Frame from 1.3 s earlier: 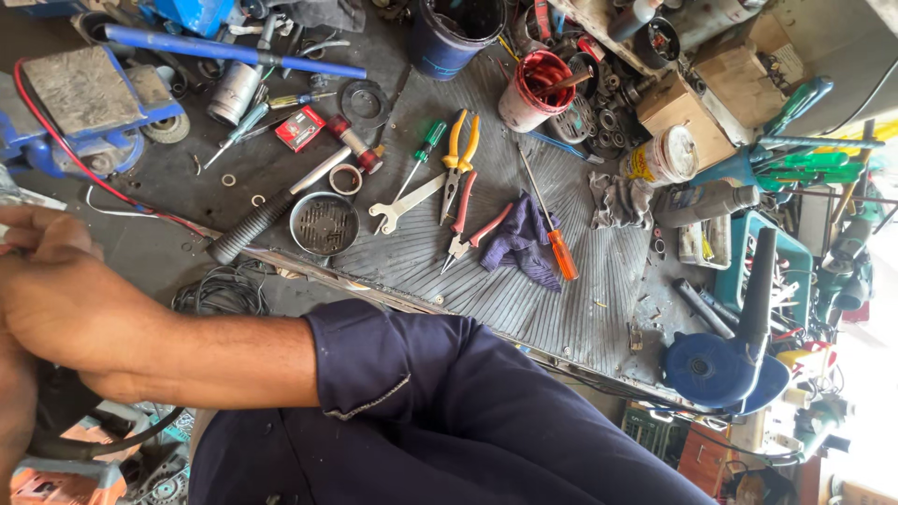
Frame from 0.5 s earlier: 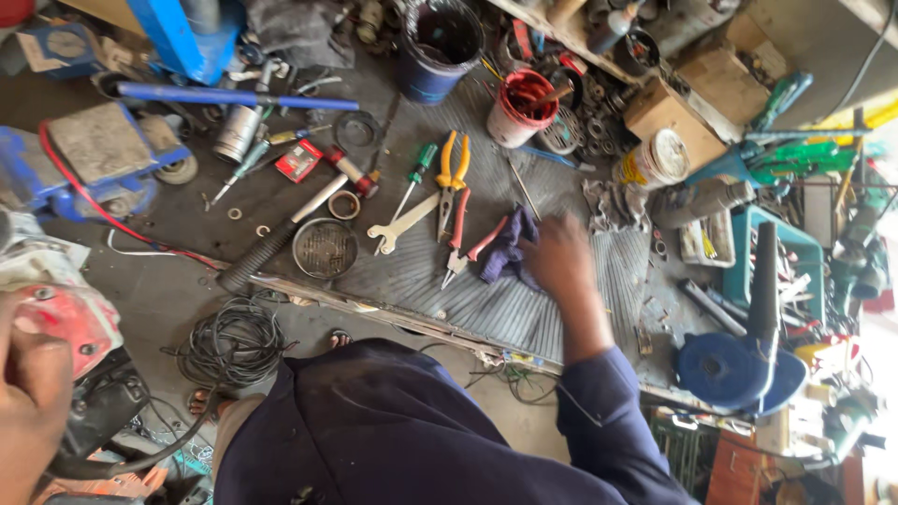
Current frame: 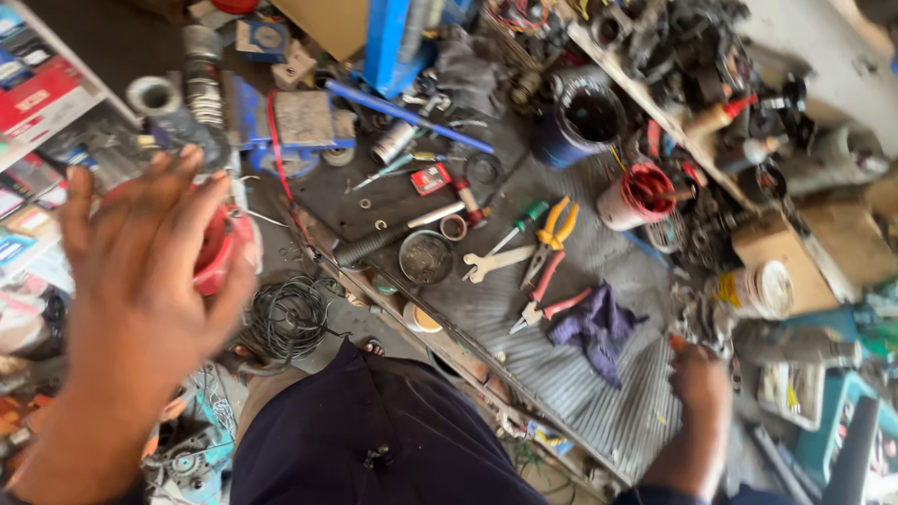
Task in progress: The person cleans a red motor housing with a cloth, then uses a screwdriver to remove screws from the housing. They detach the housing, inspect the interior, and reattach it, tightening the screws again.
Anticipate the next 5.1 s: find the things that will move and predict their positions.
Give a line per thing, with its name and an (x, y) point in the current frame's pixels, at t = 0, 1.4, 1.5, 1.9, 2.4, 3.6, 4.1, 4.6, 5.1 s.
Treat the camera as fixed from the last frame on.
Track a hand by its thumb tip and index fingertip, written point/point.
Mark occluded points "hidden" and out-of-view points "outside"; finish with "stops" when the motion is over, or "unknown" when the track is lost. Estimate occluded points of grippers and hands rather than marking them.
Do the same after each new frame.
orange-handled screwdriver: (679, 345) (408, 231) (407, 231) (412, 228) (411, 224) (413, 244) (520, 315) (658, 332) (645, 336)
left hand: (247, 249)/(222, 204) (284, 222)/(302, 193) (284, 222)/(302, 193) (287, 224)/(300, 192) (357, 224)/(364, 197) (348, 225)/(347, 238) (465, 350)/(424, 332) (429, 275)/(428, 273) (438, 265)/(441, 255)
right hand: (680, 343)/(685, 337) (453, 246)/(456, 218) (453, 245)/(455, 217) (452, 243)/(455, 213) (453, 243)/(448, 204) (468, 226)/(456, 239) (531, 341)/(523, 336) (622, 338)/(648, 330) (426, 305)/(457, 246)

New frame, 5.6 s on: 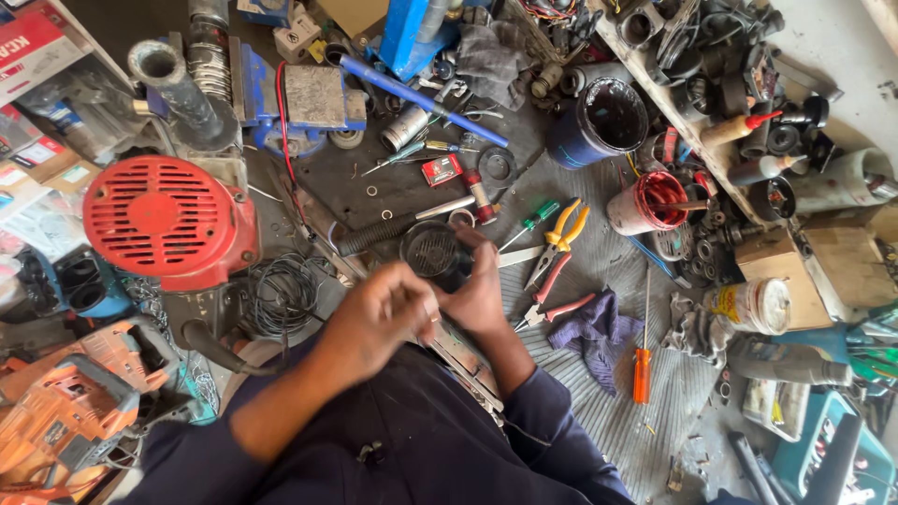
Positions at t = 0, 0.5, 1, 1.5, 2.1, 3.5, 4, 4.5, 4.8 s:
round slotted metal cover: (434, 252) (409, 305) (279, 276) (139, 225) (137, 223) (137, 221) (129, 217) stops
small metal screw: hidden hidden hidden (12, 147) (110, 224) (143, 233) (130, 223) (135, 221) (126, 221)
left hand: (433, 302)/(430, 303) (76, 311)/(97, 294) outside outside/(8, 148) (97, 240)/(108, 205) (125, 248)/(149, 211) (137, 246)/(147, 212) (135, 233)/(127, 201) (129, 245)/(136, 195)
right hand: (421, 282)/(461, 232) (480, 287)/(380, 249) (315, 319)/(283, 216) (93, 290)/(206, 164) (116, 300)/(191, 157) (124, 311)/(187, 165) (123, 318)/(194, 160) (128, 321)/(203, 160) (139, 319)/(197, 162)

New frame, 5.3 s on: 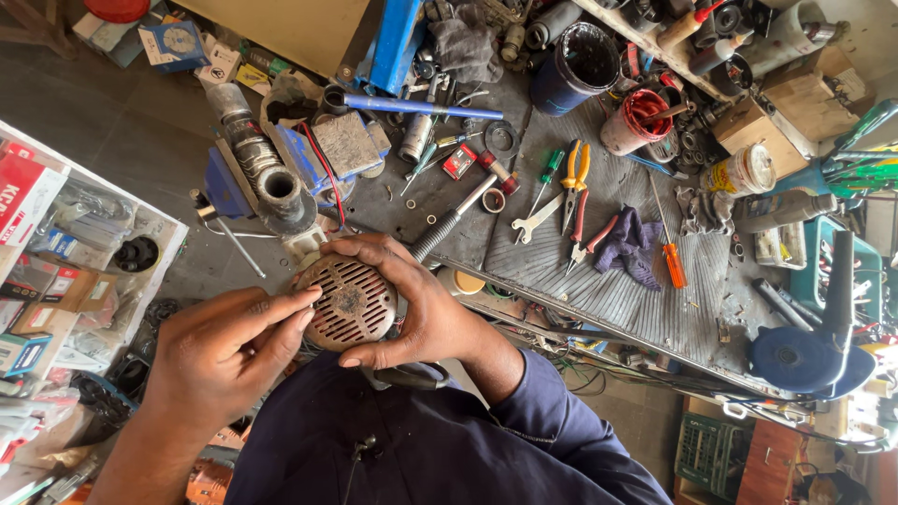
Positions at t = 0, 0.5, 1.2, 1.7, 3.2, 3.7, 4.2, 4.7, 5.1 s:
round slotted metal cover: (347, 300) (348, 303) (342, 308) (342, 308) (345, 304) (348, 305) (352, 306) (345, 306) (316, 307)
left hand: (308, 319)/(309, 288) (294, 322)/(304, 281) (389, 444)/(370, 285) (344, 453)/(202, 313) (387, 347)/(320, 243) (384, 352)/(329, 244) (313, 312)/(289, 307) (288, 317)/(279, 303) (248, 343)/(268, 303)
right hand: (348, 370)/(340, 248) (354, 377)/(348, 241) (378, 384)/(400, 352) (416, 322)/(422, 313) (392, 306)/(396, 291) (369, 308)/(404, 293) (383, 315)/(400, 297) (385, 332)/(391, 295) (371, 313)/(394, 301)

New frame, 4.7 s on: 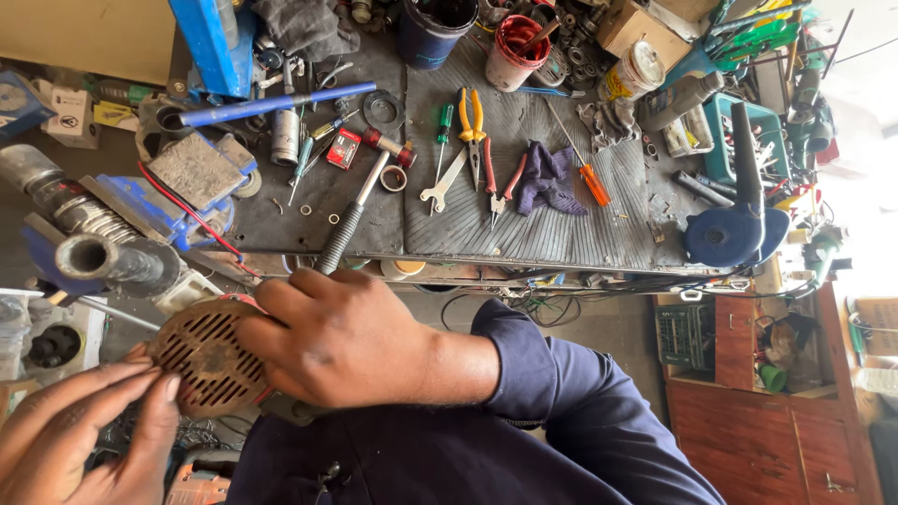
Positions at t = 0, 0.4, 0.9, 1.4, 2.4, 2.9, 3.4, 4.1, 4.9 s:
green-handled screwdriver: (442, 143) (442, 143) (442, 143) (436, 136) (440, 87) (102, 254) (131, 226) (459, 138) (429, 164)
left hand: (171, 383)/(152, 372) (160, 416)/(167, 367) (254, 380)/(195, 341) (277, 316)/(114, 331) (178, 410)/outside unknown
right hand: (270, 368)/(258, 329) (248, 353)/(275, 329) (499, 189)/(511, 186) (422, 157)/(443, 142) (423, 131)/(417, 126) (208, 322)/(185, 297) (233, 325)/(216, 323) (345, 237)/(347, 223) (581, 156)/(598, 144)

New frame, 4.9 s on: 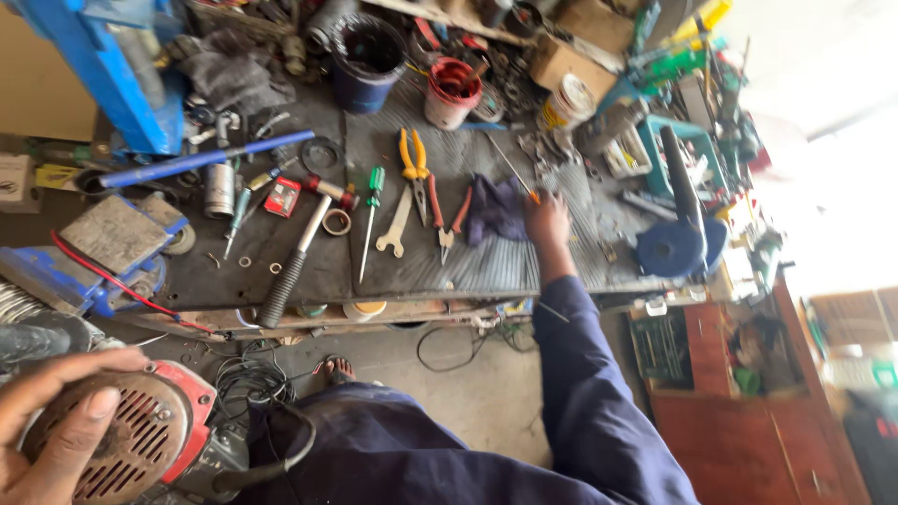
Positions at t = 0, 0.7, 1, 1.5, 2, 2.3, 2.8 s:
orange-handled screwdriver: (529, 194) (434, 253) (419, 391) (446, 334) (406, 359) (379, 364) (287, 448)
steel screwdriver shaft: hidden hidden hidden (343, 466) (272, 463) (233, 492) outside
left hand: (109, 395)/(122, 361) (349, 397)/(355, 353) (374, 415)/(356, 415) (263, 500)/(280, 493) outside/(261, 472) outside/(198, 503) outside
right hand: (520, 186)/(535, 173) (448, 261)/(444, 247) (449, 401)/(416, 383) (464, 352)/(431, 329) (424, 383)/(379, 357) (390, 390)/(348, 363) (288, 476)/(250, 456)

